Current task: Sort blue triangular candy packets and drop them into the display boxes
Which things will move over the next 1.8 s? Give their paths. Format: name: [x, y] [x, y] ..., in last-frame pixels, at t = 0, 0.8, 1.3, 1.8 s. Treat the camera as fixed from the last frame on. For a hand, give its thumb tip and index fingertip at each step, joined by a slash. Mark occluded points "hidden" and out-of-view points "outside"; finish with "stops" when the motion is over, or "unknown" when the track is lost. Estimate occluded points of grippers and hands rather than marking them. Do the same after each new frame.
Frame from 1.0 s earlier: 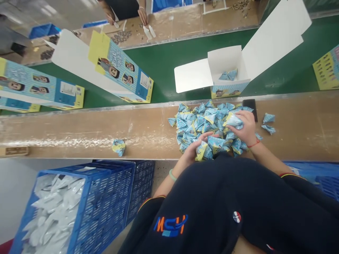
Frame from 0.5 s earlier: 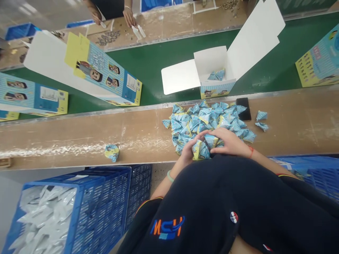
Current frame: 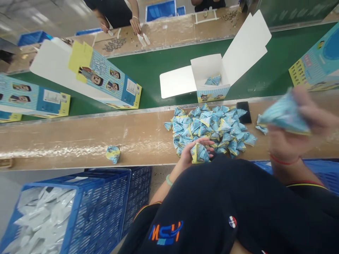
handful of blue candy packets: [200, 153] [200, 147] [199, 139] [196, 140]
left hand: [197, 141]/[208, 140] [192, 138]/[203, 140] [195, 135]/[204, 134] [192, 136]/[196, 137]

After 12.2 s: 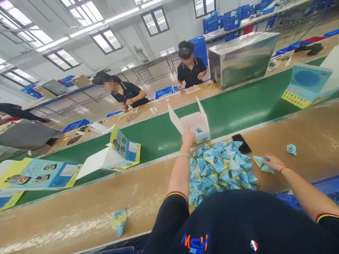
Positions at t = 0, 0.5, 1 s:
open blue and yellow display box: [195, 128] [192, 130] [187, 136]
left hand: [193, 134]/[190, 127] [197, 145]/[192, 137] [196, 155]/[194, 148]

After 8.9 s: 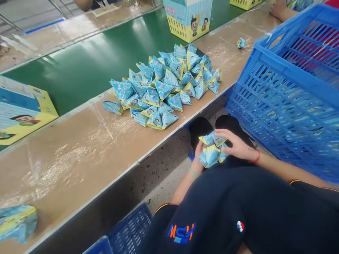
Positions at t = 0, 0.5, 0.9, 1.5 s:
handful of blue candy packets: [213, 150] [220, 146] [217, 141] [212, 140]
blue triangular candy packet: hidden [247, 97] [239, 58] outside
left hand: [202, 139]/[214, 137] [211, 132]/[227, 134] [208, 129]/[225, 132] [204, 131]/[219, 130]
right hand: [219, 152]/[213, 135] [239, 103]/[244, 89] [243, 68]/[262, 36] [203, 13]/outside

